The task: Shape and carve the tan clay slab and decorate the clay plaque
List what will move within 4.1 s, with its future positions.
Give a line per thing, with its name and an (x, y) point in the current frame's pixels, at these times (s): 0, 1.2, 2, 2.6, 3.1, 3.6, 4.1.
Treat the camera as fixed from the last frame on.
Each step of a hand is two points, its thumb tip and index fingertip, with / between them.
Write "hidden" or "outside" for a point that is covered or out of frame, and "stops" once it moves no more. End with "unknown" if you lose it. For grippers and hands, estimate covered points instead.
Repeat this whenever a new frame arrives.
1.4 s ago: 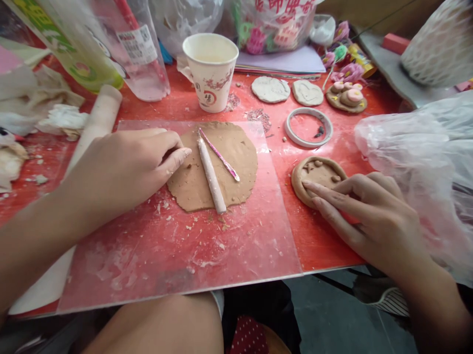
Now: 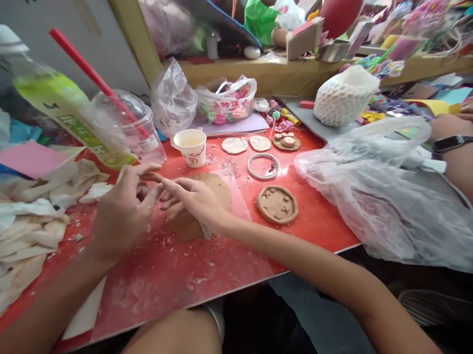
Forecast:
left hand: (161, 185)/(154, 163) (198, 229)/(193, 226) (170, 195)/(173, 189) (165, 195)/(169, 190) (165, 189)/(161, 189) (166, 193)/(164, 190) (177, 210)/(186, 203)
right hand: (160, 177)/(159, 190) (196, 165)/(186, 177) (166, 178)/(176, 199) (164, 185)/(176, 196) (177, 183)/(180, 188) (170, 198)/(179, 206) (180, 205)/(182, 207)

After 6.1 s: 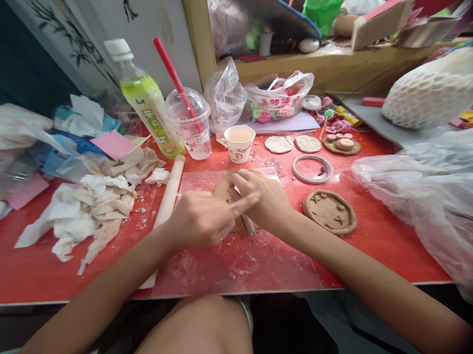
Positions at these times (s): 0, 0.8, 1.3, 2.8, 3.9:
left hand: (231, 211)/(254, 200) (225, 198)/(240, 180) (230, 205)/(250, 194) (235, 217)/(260, 207) (234, 205)/(257, 196)
right hand: (235, 190)/(234, 192) (233, 189)/(231, 190) (235, 193)/(235, 198) (235, 194)/(237, 199) (234, 202)/(230, 207)

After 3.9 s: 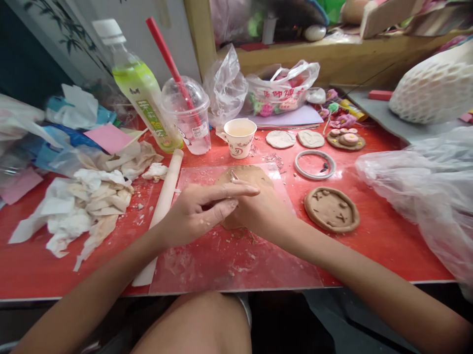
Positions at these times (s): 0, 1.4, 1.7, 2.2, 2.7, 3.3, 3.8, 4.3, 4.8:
left hand: (234, 202)/(258, 192) (224, 183)/(225, 179) (220, 183)/(225, 182) (218, 184)/(225, 185) (219, 185)/(227, 188) stops
right hand: (234, 198)/(230, 203) (244, 240)/(243, 238) (243, 242)/(239, 242) (242, 240)/(239, 243) (244, 240)/(242, 244) stops

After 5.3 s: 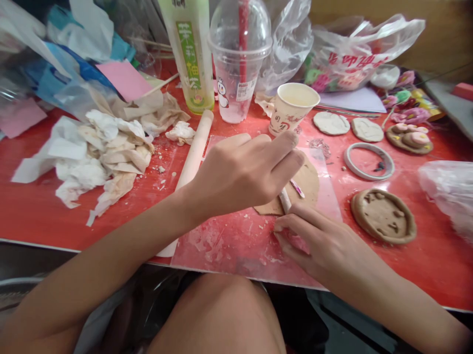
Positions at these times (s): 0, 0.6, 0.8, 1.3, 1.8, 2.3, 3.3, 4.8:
small tan clay bit: (274, 230) (348, 217) (402, 214) (372, 213) (366, 211) (366, 211) (372, 212) (370, 213)
left hand: (285, 158)/(285, 162) (282, 158)/(282, 163) (281, 159)/(280, 162) (277, 160)/(283, 161) (279, 162)/(278, 165) (279, 162)/(281, 165) (283, 162)/(281, 157) (284, 168)/(285, 160)
right hand: (281, 229)/(277, 234) (355, 223)/(354, 219) (409, 222)/(409, 218) (380, 214)/(378, 216) (372, 213)/(372, 214) (372, 214)/(373, 216) (392, 211)/(380, 217) (399, 219)/(383, 225)

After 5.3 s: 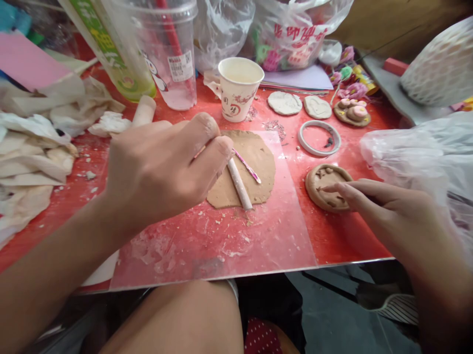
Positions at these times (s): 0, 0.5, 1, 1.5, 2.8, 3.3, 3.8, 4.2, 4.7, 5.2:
left hand: (216, 158)/(238, 145) (218, 162)/(237, 147) (217, 160)/(232, 150) (213, 162)/(226, 149) (217, 157)/(218, 150) stops
right hand: (340, 190)/(333, 198) (338, 187)/(326, 192) (338, 186)/(333, 200) (332, 191)/(326, 194) (339, 205)/(329, 194) (339, 203)/(329, 193) (341, 205)/(329, 199) (338, 206)/(330, 200) (334, 203)/(327, 197) (334, 201)/(326, 196)

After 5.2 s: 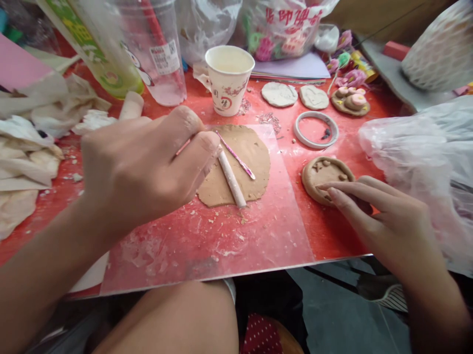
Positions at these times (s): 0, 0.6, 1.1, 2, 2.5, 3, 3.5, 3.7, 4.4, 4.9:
right hand: (331, 195)/(323, 190) (331, 193)/(323, 185) (333, 192)/(327, 188) (330, 193)/(325, 190) (333, 194)/(323, 185) (334, 201)/(321, 185) (329, 203)/(313, 182) (337, 201)/(318, 185) (331, 202)/(315, 188) (361, 197)/(346, 170)

